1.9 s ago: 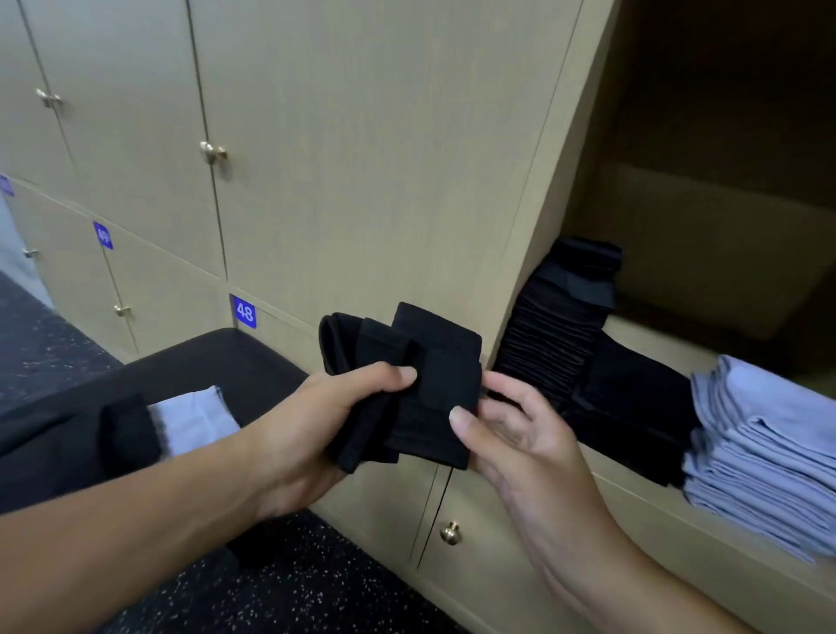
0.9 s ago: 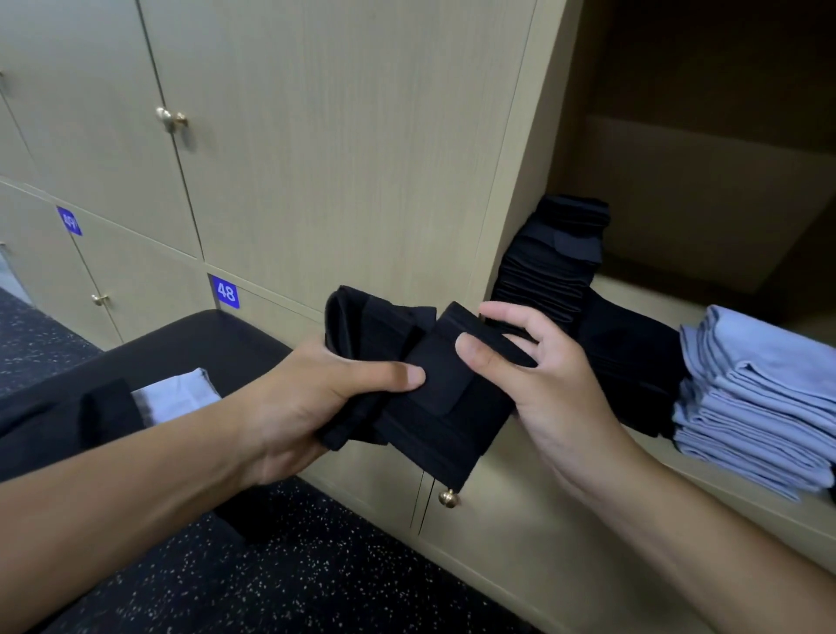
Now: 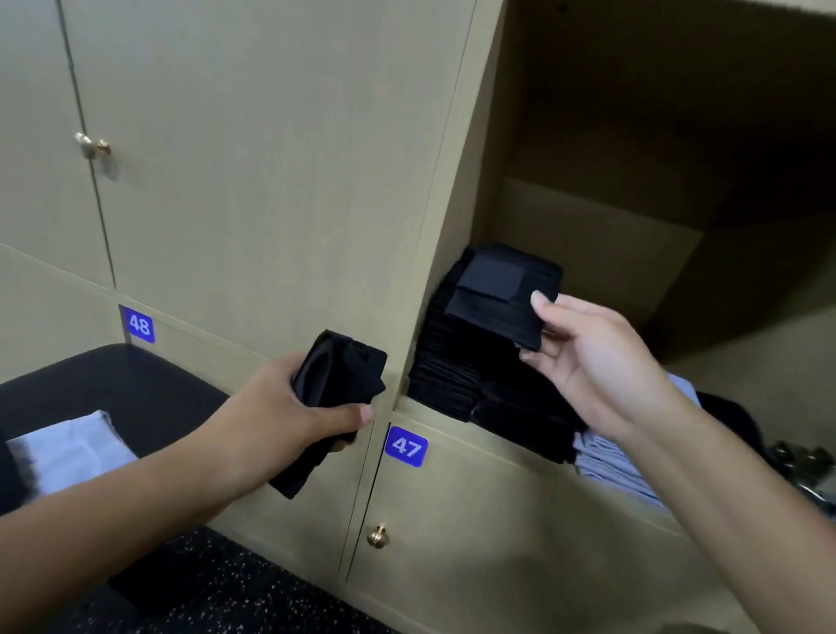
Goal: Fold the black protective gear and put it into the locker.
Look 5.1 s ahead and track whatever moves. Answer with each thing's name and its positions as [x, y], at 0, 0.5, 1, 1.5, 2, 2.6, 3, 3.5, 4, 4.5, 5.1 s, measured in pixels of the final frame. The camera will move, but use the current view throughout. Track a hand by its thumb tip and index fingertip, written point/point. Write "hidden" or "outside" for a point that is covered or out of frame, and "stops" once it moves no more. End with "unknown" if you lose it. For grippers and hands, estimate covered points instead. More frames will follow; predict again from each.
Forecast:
black wrist wrap with velcro tab: [503, 295] [487, 267] [479, 280] stops
black wrist wrap with velcro tab: [327, 399] [342, 416] [335, 416] [342, 420] [332, 398] [331, 389] [360, 384] [410, 373] [407, 380] [359, 379] [399, 388]
black wrist wrap with velcro tab: hidden hidden hidden hidden hidden [291, 347] [310, 361] [313, 397] [330, 431] [281, 398] [333, 436]
left hand: [376, 411]/[359, 394] [386, 434]/[369, 413] [380, 434]/[364, 413] [384, 436]/[370, 413] [377, 395]/[372, 405] [321, 327]/[375, 374] [329, 336]/[407, 386] [300, 351]/[325, 334] [299, 399]/[321, 415] [343, 378]/[312, 344] [369, 393]/[345, 371]
right hand: [528, 300]/[508, 308] [514, 268]/[508, 263] [492, 279]/[515, 282] [496, 275]/[518, 267] [454, 329]/[459, 354] [326, 470]/[334, 391] [331, 472]/[353, 387] [444, 372]/[429, 351] [437, 378]/[416, 358] [402, 438]/[419, 344] [433, 387]/[430, 396]

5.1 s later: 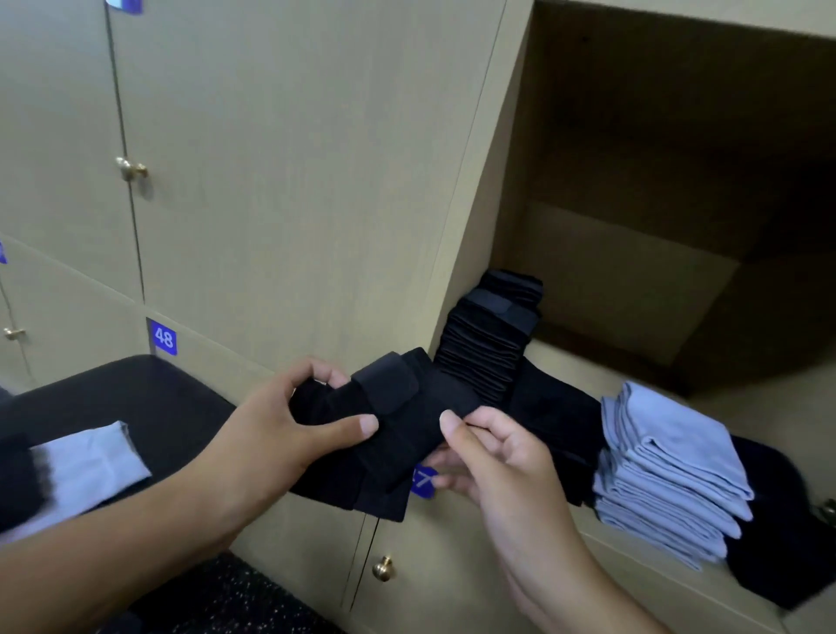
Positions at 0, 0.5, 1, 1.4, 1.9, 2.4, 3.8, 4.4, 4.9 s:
black wrist wrap with velcro tab: [408, 416] [418, 431] [476, 400] [555, 251] [532, 256] [516, 266] [515, 275] stops
black wrist wrap with velcro tab: [337, 464] [342, 477] [380, 450] [400, 446] [415, 450] [408, 449] [393, 444] [388, 427] [411, 453]
left hand: [375, 421]/[353, 396] [380, 429]/[371, 398] [406, 396]/[392, 379] [410, 388]/[413, 381] [419, 394]/[424, 386] [413, 395]/[419, 384] [402, 389]/[408, 379] [393, 382]/[399, 375] [421, 403]/[430, 397]
right hand: [443, 418]/[439, 426] [444, 400]/[447, 373] [498, 352]/[493, 356] [585, 259]/[580, 260] [559, 264]/[558, 264] [547, 270]/[541, 270] [549, 258]/[578, 262] [535, 260]/[515, 283] [515, 285]/[509, 291]

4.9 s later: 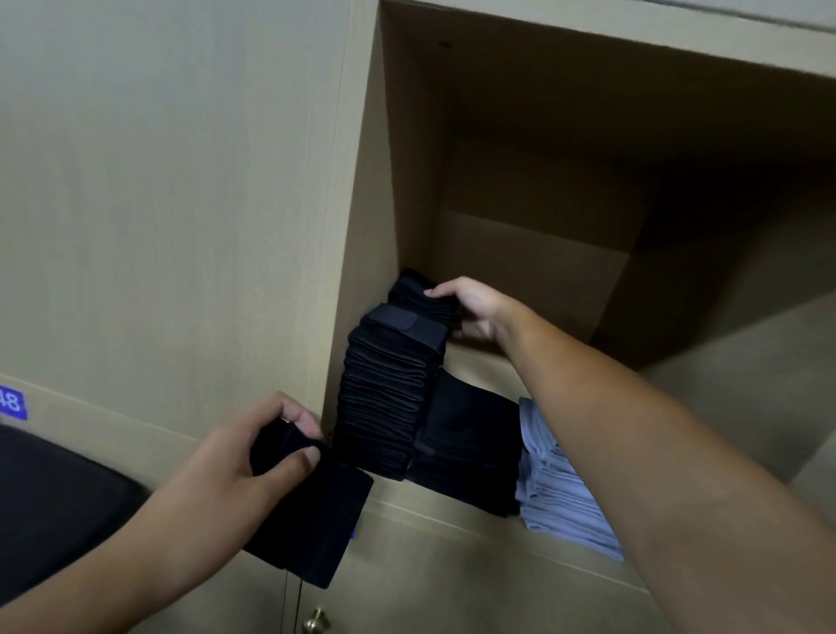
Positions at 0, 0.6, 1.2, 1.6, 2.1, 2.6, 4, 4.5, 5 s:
black wrist wrap with velcro tab: [306, 507] [314, 507] [298, 513] [326, 509] [395, 385] [399, 390] [459, 294] [432, 295] [436, 306]
left hand: [318, 445]/[323, 439] [324, 454]/[331, 440] [312, 451]/[314, 441] [330, 454]/[338, 432] [402, 396]/[406, 365] [375, 421]/[376, 416] [471, 284]/[458, 278] [468, 280]/[449, 278] [475, 302]/[447, 288]
right hand: [425, 298]/[421, 303] [455, 283]/[429, 298] [443, 269]/[421, 289] [440, 271]/[418, 293] [441, 274]/[420, 295] [437, 271]/[426, 291] [454, 278]/[432, 296] [476, 283]/[448, 308] [469, 306]/[444, 348]

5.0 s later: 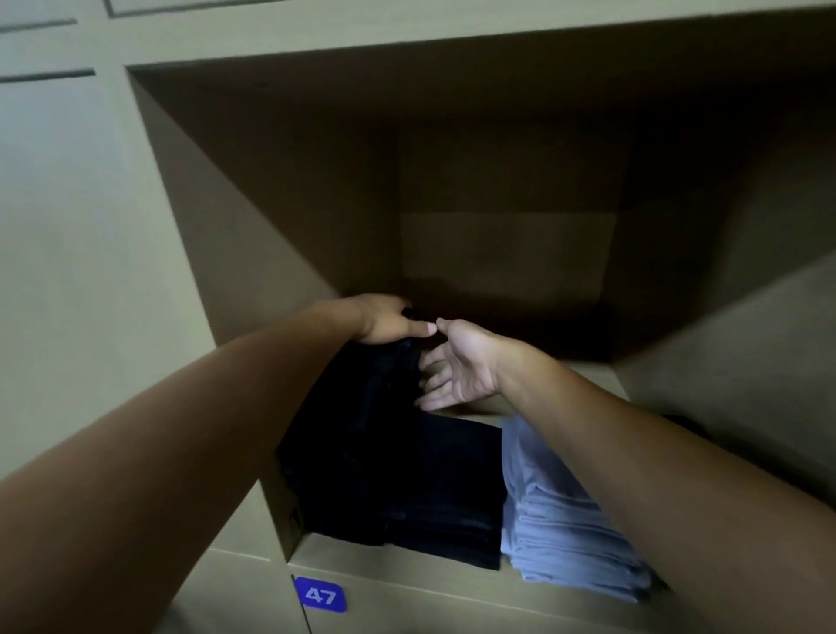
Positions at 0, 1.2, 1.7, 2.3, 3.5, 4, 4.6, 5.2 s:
black wrist wrap with velcro tab: [398, 333] [398, 342] [395, 340] [394, 329] [375, 331] stops
left hand: [436, 323]/[410, 307] [424, 332]/[412, 320] [427, 322]/[409, 323] [400, 290]/[402, 293] [393, 420]/[375, 378] [399, 436]/[376, 381] [408, 440]/[380, 379] [371, 444]/[356, 406]
right hand: [435, 325]/[421, 371] [420, 352]/[407, 374] [420, 338]/[406, 371] [399, 312]/[398, 336] [371, 319]/[385, 326] [369, 313]/[373, 311] [370, 328]/[370, 320] [380, 298]/[380, 297]

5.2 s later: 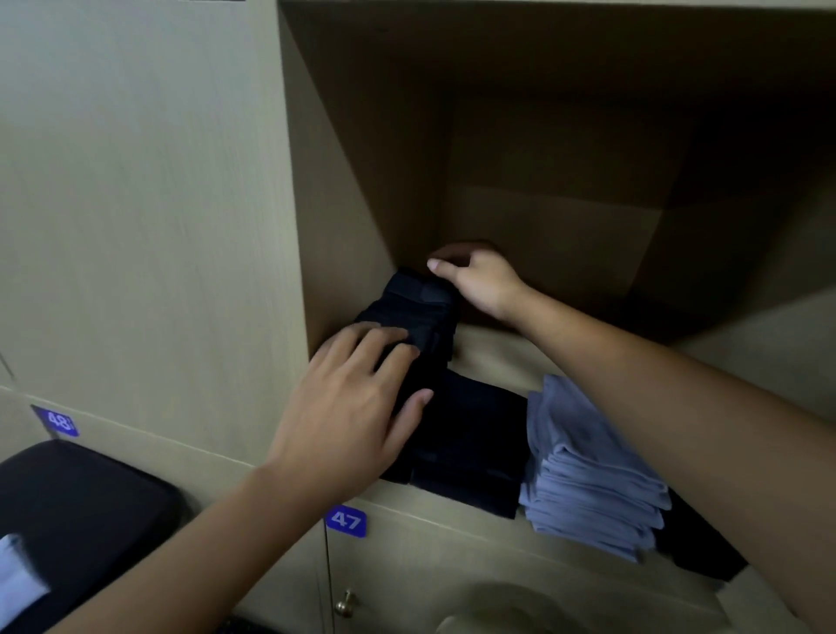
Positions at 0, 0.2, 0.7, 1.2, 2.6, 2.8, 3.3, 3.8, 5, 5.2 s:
black wrist wrap with velcro tab: hidden hidden hidden hidden hidden outside outside outside outside [122, 569]
left hand: [422, 388]/[407, 355] [399, 394]/[386, 369] [177, 569]/[167, 543] outside outside outside unknown
right hand: [429, 260]/[427, 261] [438, 278]/[433, 270] [314, 457]/[316, 455] outside outside outside outside outside outside outside/[39, 489]

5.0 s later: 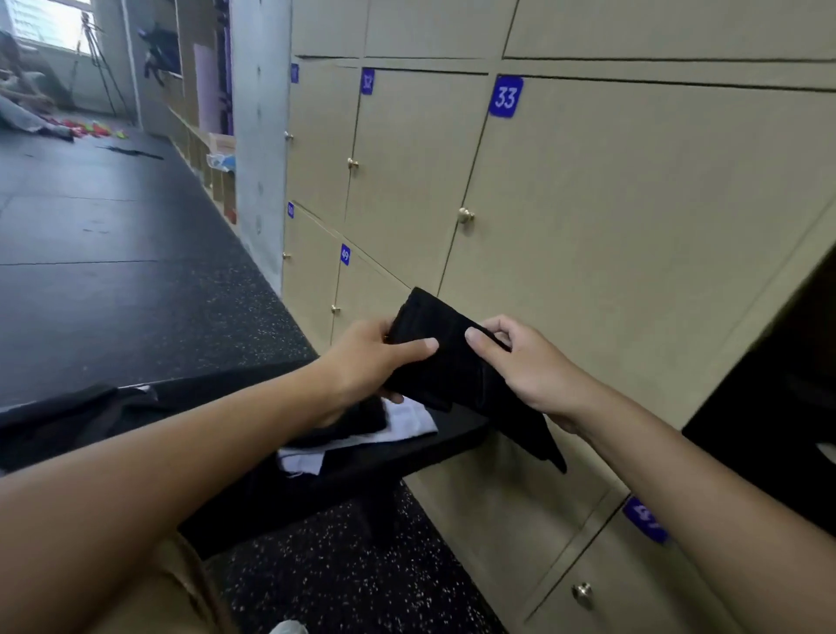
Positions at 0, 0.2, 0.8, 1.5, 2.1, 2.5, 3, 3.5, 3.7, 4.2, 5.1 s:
black wrist wraps, small bunch: [431, 348] [481, 371] [542, 456] [544, 441] [543, 415] [560, 413] [593, 437] [667, 451] [690, 473] [706, 489] [702, 485]
black wrist wrap with velcro tab: [520, 412] [576, 430] [601, 470] [604, 464] [610, 443] [621, 453] [683, 450] outside outside outside [817, 351]
left hand: [434, 339]/[434, 347] [472, 359]/[473, 367] [562, 449]/[569, 458] [567, 430]/[571, 451] [579, 423]/[578, 428] [588, 434]/[590, 426] [614, 453]/[612, 441] [665, 445]/[664, 436] [686, 464]/[685, 453] [711, 486]/[704, 464] [700, 481]/[697, 457]
right hand: [466, 329]/[465, 342] [537, 333]/[535, 360] [618, 447]/[597, 403] [652, 456]/[630, 456] [615, 505]/[613, 439] [646, 457]/[670, 438] [729, 443]/[724, 424] outside outside outside outside

